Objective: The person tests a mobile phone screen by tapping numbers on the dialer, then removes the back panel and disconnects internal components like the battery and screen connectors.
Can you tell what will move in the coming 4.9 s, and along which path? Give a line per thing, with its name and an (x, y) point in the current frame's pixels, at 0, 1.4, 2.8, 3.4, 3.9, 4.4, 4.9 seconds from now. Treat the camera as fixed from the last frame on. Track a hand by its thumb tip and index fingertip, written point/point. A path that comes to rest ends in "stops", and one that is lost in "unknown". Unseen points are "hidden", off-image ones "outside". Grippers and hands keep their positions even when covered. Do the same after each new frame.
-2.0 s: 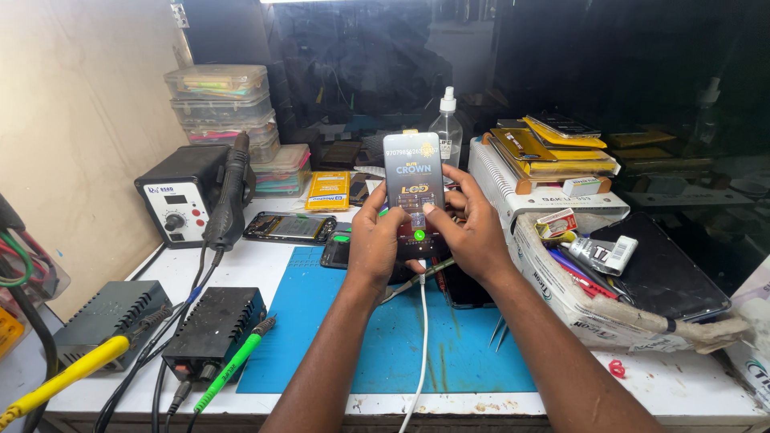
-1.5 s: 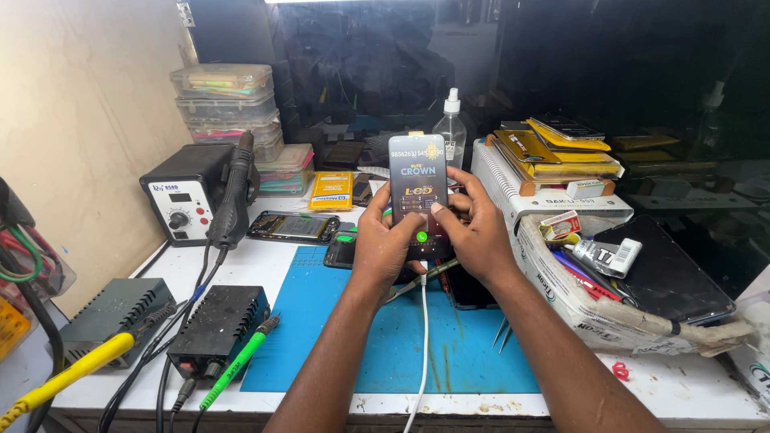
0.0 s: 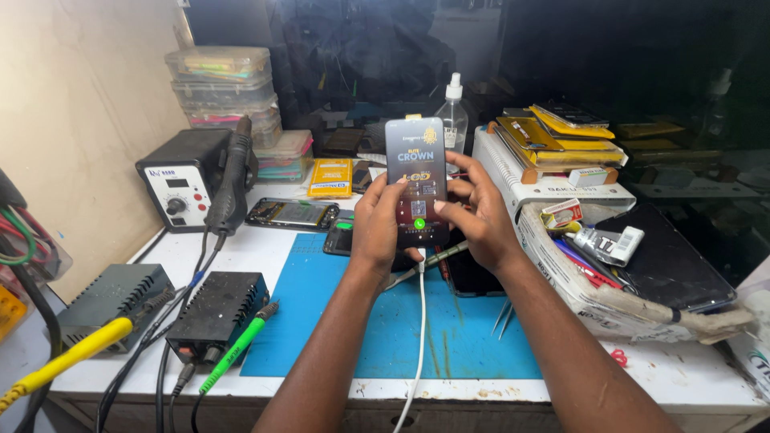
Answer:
white charging cable: (422, 339) (424, 361) stops
left hand: (401, 181)/(415, 172) (415, 200)/(414, 166) (408, 185)/(415, 162) (413, 199)/(416, 163) (424, 191)/(413, 165) (411, 187)/(418, 165) (417, 206)/(414, 162)
right hand: (441, 209)/(444, 155) (436, 193)/(445, 153) (434, 185)/(446, 156) (437, 190)/(449, 153) (438, 188)/(447, 153) (433, 187)/(448, 157) (444, 189)/(450, 153)

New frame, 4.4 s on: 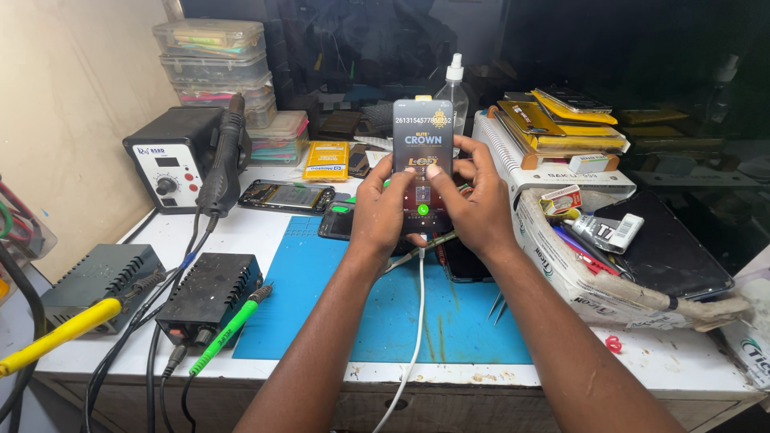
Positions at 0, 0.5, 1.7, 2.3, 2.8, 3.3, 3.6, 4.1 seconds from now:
left hand: (411, 169)/(419, 147) (417, 189)/(414, 144) (414, 169)/(423, 149) (415, 170)/(421, 148) (414, 168)/(420, 150) (420, 176)/(417, 151) (426, 191)/(416, 149) (408, 183)/(422, 154)

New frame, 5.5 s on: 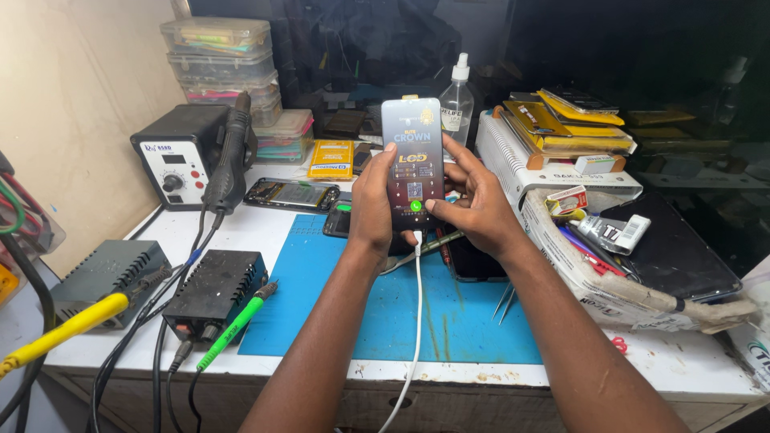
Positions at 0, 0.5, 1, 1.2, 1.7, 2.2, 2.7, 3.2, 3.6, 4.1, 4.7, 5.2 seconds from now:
smartphone with printed CROWN screen film: (414, 165) (408, 163) (427, 174) (429, 176) (418, 170) (422, 168) (430, 169) (428, 170) (427, 171) (430, 172) (427, 172) (436, 174)
white charging cable: (417, 340) (413, 353) (412, 358) (412, 356) (414, 349) (416, 349) (423, 348) stops
left hand: (387, 145)/(413, 157) (389, 143)/(416, 155) (405, 147)/(432, 169) (412, 149)/(435, 175) (392, 145)/(431, 161) (397, 141)/(430, 159) (400, 144)/(438, 158) (397, 144)/(441, 158) (395, 143)/(441, 162) (397, 146)/(441, 164) (392, 145)/(438, 164) (407, 148)/(445, 168)
right hand: (432, 208)/(442, 135) (420, 217)/(438, 133) (423, 188)/(465, 119) (423, 185)/(463, 117) (425, 199)/(450, 128) (439, 178)/(458, 125) (417, 191)/(463, 126) (431, 184)/(461, 126) (440, 180)/(459, 125) (426, 183)/(460, 130) (461, 174)/(457, 128) (433, 171)/(470, 134)

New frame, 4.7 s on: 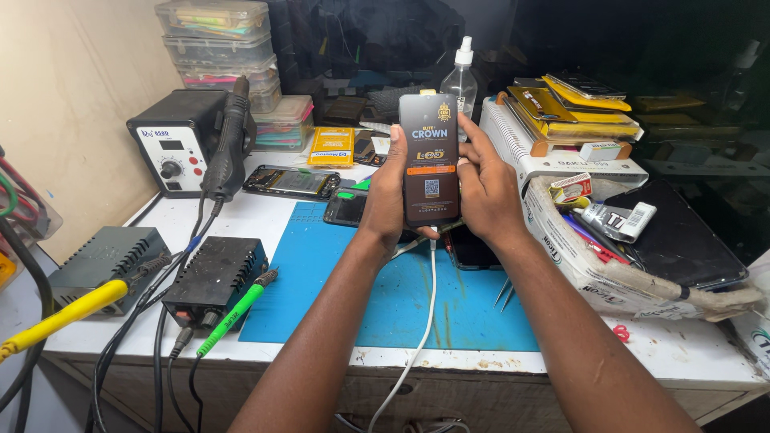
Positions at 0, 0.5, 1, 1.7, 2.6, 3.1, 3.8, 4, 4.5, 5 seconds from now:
left hand: (395, 132)/(442, 152) (411, 135)/(449, 156) (411, 134)/(451, 158) (410, 137)/(451, 160) (408, 135)/(449, 152) (399, 130)/(438, 141) stops
right hand: (465, 163)/(462, 115) (437, 160)/(475, 122) (472, 151)/(476, 124) (440, 165)/(475, 126) (428, 170)/(473, 123) (444, 171)/(465, 117) (448, 167)/(461, 111) (432, 181)/(462, 120) (428, 183)/(459, 120) (438, 167)/(460, 122)

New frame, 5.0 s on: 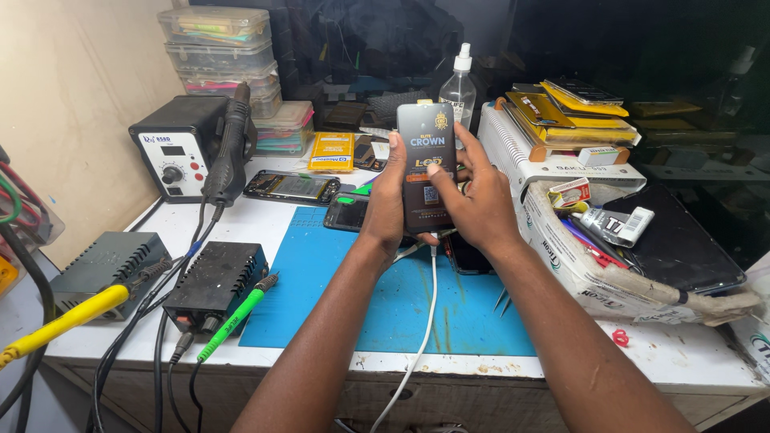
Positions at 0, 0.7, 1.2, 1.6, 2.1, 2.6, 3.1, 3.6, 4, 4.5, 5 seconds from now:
white charging cable: (426, 339) (428, 337) (428, 340) (425, 338) (422, 337) (412, 336) (409, 337) (408, 338) (406, 337) (406, 336) (413, 335)
left hand: (393, 138)/(443, 156) (394, 135)/(440, 151) (405, 141)/(452, 160) (390, 136)/(434, 149) (424, 147)/(432, 161) (457, 191)/(438, 170) (451, 196)/(436, 176) (453, 197)/(438, 170) (451, 196)/(438, 171) (451, 196)/(438, 171) (413, 143)/(428, 171)
right hand: (436, 172)/(458, 127) (458, 164)/(461, 121) (439, 167)/(473, 130) (441, 172)/(461, 120) (461, 152)/(448, 132) (461, 158)/(443, 134) (455, 160)/(442, 137) (454, 160)/(442, 138) (454, 158)/(442, 138) (452, 162)/(442, 140) (449, 167)/(441, 142)

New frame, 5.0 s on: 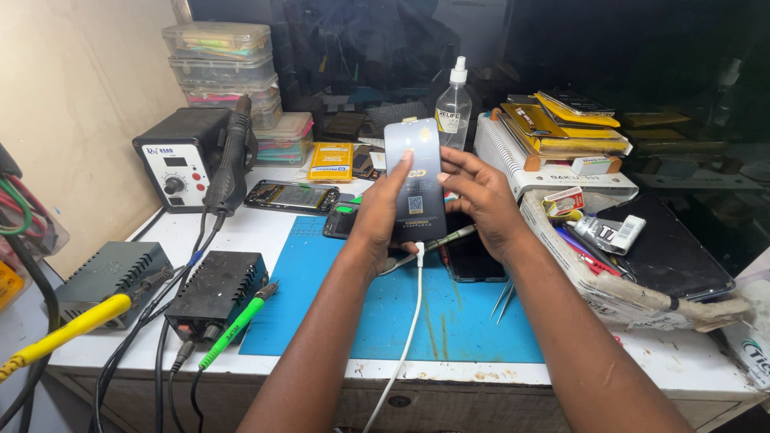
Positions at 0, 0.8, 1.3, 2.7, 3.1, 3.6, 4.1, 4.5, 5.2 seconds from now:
left hand: (409, 153)/(424, 179) (390, 144)/(436, 172) (378, 141)/(435, 166) (433, 172)/(435, 191) (427, 170)/(430, 191) (379, 143)/(429, 172) (385, 146)/(431, 172) (389, 148)/(437, 175) (374, 144)/(428, 168)
right hand: (444, 175)/(436, 151) (446, 172)/(449, 152) (412, 222)/(442, 146) (460, 158)/(451, 151) (464, 159)/(451, 147) (425, 205)/(446, 155) (435, 179)/(450, 158) (419, 192)/(450, 159) (418, 205)/(446, 152)

